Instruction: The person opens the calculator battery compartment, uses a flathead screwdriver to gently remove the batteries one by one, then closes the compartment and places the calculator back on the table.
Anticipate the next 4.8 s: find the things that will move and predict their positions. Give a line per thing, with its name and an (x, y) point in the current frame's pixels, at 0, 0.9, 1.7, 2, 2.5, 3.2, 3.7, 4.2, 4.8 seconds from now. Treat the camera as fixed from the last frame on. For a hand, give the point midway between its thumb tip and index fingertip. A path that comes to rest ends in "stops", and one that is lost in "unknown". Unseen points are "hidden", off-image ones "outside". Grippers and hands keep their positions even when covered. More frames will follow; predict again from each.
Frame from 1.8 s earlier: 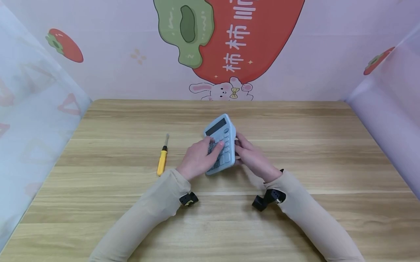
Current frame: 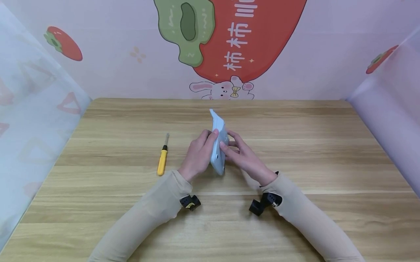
light blue calculator: (219, 143) (219, 144) (219, 145) (220, 145) (222, 146) (222, 148) (223, 150) stops
left hand: (217, 133) (214, 134) (210, 133) (208, 134) (206, 136) (204, 141) (203, 144) (207, 150) (208, 152)
right hand: (222, 137) (222, 138) (233, 137) (236, 138) (240, 137) (242, 137) (241, 139) stops

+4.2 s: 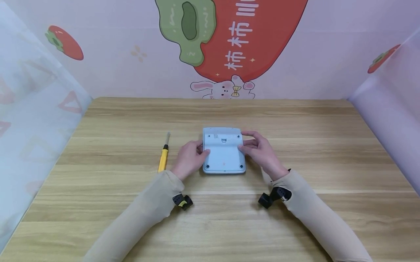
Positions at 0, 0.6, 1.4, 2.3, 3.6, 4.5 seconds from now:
left hand: (208, 149) (209, 151) (208, 150) (207, 150) (217, 147) (217, 147)
right hand: (242, 140) (242, 141) (242, 142) (242, 142) (237, 141) (229, 141)

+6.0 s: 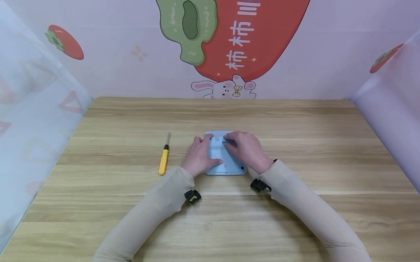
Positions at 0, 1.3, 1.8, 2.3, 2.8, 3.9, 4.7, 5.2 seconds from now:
light blue battery cover: (222, 139) (222, 134) (225, 133) (235, 134) (242, 134) (255, 141) (255, 145) (255, 145)
right hand: (224, 142) (225, 134) (229, 134) (240, 134) (248, 134) (260, 141) (259, 147) (260, 150)

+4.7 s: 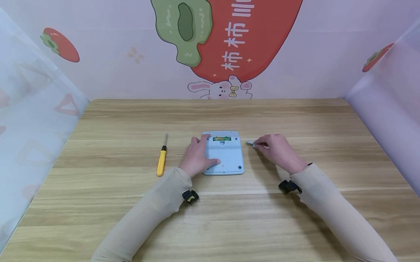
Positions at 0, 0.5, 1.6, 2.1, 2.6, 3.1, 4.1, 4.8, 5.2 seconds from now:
left hand: (215, 148) (215, 148) (215, 147) (215, 147) (214, 148) (215, 148) (182, 143) (163, 153) (162, 154)
right hand: (256, 146) (257, 149) (245, 148) (239, 149) (236, 152) stops

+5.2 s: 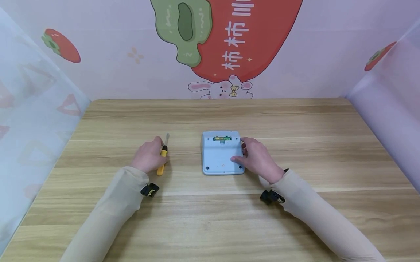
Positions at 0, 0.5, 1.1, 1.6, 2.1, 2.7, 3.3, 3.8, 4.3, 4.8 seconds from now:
yellow-handled screwdriver: (163, 154) (165, 152) (175, 148) (181, 146) (190, 144) (196, 142) (206, 139) (207, 138) (209, 137) (202, 134)
left hand: (163, 153) (165, 151) (178, 147) (185, 146) (192, 146) (194, 144) (200, 141) (206, 138) (208, 135) (200, 136)

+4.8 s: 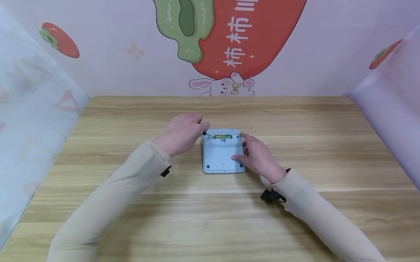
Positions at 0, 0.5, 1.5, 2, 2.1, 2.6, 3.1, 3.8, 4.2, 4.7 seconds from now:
yellow-handled screwdriver: (203, 132) (196, 136) (205, 137) hidden hidden hidden (219, 139) (216, 141) (214, 143) (207, 141)
green and gold battery: (223, 137) (223, 137) (224, 136) (224, 136) (224, 136) (225, 135) (223, 134) (221, 130) (217, 98) (217, 98)
left hand: (201, 135) (198, 138) (203, 138) (212, 138) (213, 138) (214, 137) (210, 142) (209, 147) (207, 148) (201, 145)

